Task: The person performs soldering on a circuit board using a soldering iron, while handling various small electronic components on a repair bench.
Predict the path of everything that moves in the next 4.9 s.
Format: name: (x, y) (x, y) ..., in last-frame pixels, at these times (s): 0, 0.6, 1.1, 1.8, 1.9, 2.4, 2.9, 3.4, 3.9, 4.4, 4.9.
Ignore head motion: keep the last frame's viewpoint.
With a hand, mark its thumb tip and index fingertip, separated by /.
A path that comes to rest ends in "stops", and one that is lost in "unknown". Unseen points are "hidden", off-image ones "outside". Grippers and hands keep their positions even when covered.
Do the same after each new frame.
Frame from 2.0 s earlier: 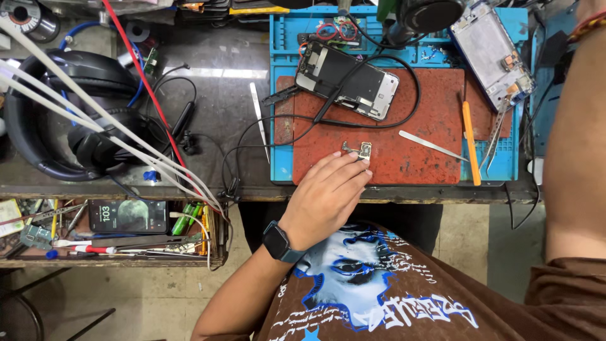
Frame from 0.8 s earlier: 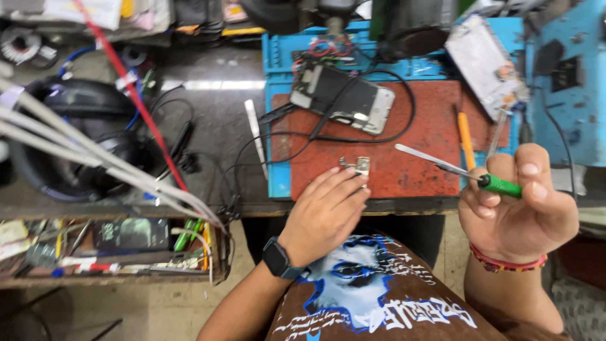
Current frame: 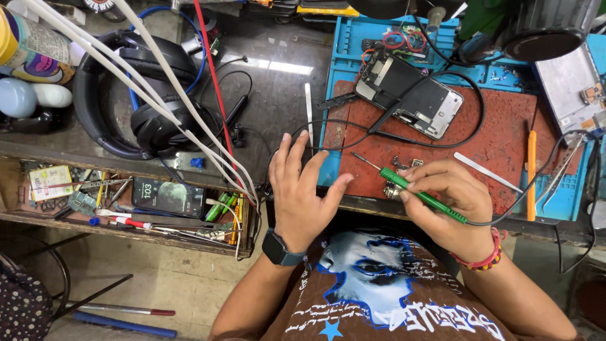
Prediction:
green soldering iron: (412, 189) (399, 184) (397, 183) (398, 181) (398, 181) (423, 191) (484, 137) (457, 117) (449, 119) stops
left hand: (349, 178)/(325, 153) (325, 162)/(301, 133) (321, 152)/(318, 133) (320, 153)/(319, 134) (320, 153)/(320, 134) (320, 154)/(320, 134) (318, 153)/(319, 134) (320, 139)/(322, 124) (396, 35)/(384, 15) (398, 44)/(397, 30) (398, 44)/(397, 31)
right hand: (404, 195)/(411, 189) (392, 189)/(398, 182) (390, 189)/(394, 182) (392, 188)/(396, 181) (393, 188)/(397, 181) (416, 195)/(424, 192) (481, 146)/(503, 144) (461, 126)/(475, 128) (457, 123)/(462, 128) (463, 121)/(464, 127) (464, 121)/(465, 126)

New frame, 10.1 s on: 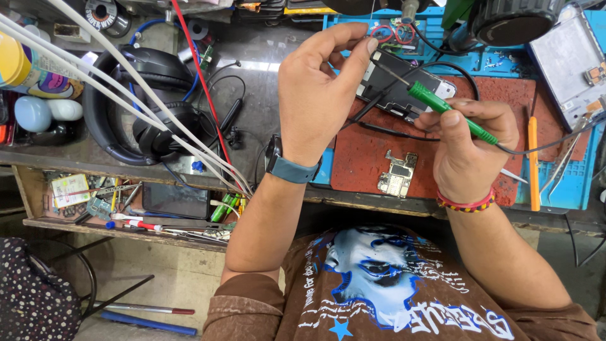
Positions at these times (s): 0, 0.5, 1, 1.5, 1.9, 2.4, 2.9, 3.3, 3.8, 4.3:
green soldering iron: (441, 107) (442, 107) (444, 109) (427, 146) (404, 160) (402, 153) (400, 154) (398, 154) (403, 147) (405, 145)
left hand: (371, 44)/(369, 29) (372, 44)/(369, 29) (369, 44)/(366, 30) (346, 51)/(341, 37) (301, 136)/(302, 125) (309, 149)/(310, 135) stops
right hand: (452, 114)/(460, 116) (452, 114)/(461, 116) (456, 116)/(461, 117) (439, 144)/(448, 142) (403, 158)/(415, 157) (400, 150)/(412, 153) (397, 153)/(409, 153) (397, 156)/(406, 155) (402, 144)/(414, 148) (405, 140)/(417, 145)

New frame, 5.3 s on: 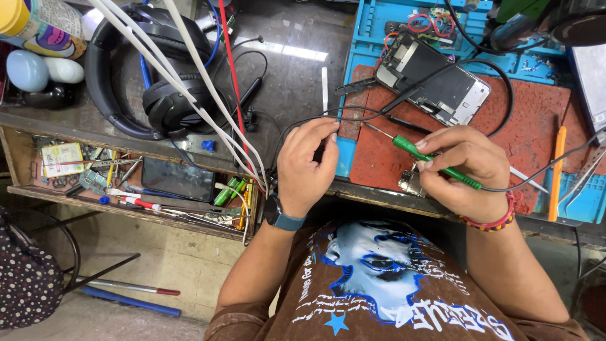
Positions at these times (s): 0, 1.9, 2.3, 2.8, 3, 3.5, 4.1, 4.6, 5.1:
green soldering iron: (426, 158) (436, 136) (441, 139) (488, 114) (492, 107) (496, 97) (495, 94) stops
right hand: (420, 167)/(431, 168) (441, 128)/(449, 133) (446, 129)/(452, 141) (493, 119)/(510, 117) (492, 114)/(513, 115) (513, 98)/(516, 111) stops

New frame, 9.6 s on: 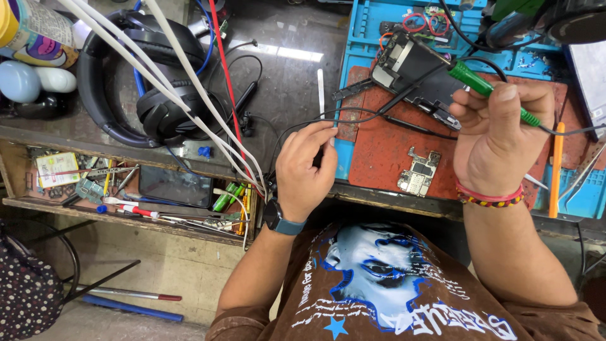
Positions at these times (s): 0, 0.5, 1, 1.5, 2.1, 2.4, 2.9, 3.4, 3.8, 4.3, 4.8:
green soldering iron: (485, 88) (484, 88) (483, 87) (480, 86) (474, 83) stops
left hand: (329, 143)/(334, 130) (329, 143)/(334, 130) (329, 144)/(334, 130) (330, 141)/(333, 128) (420, 17)/outside (427, 14)/outside (426, 10)/(418, 11) (427, 10)/(420, 17) (426, 11)/(419, 16) (424, 13)/(418, 20) (426, 13)/(420, 15)
right hand: (509, 94)/(506, 105) (510, 93)/(504, 103) (507, 92)/(503, 102) (505, 91)/(503, 96) (500, 85)/(498, 93) (500, 87)/(498, 93) stops

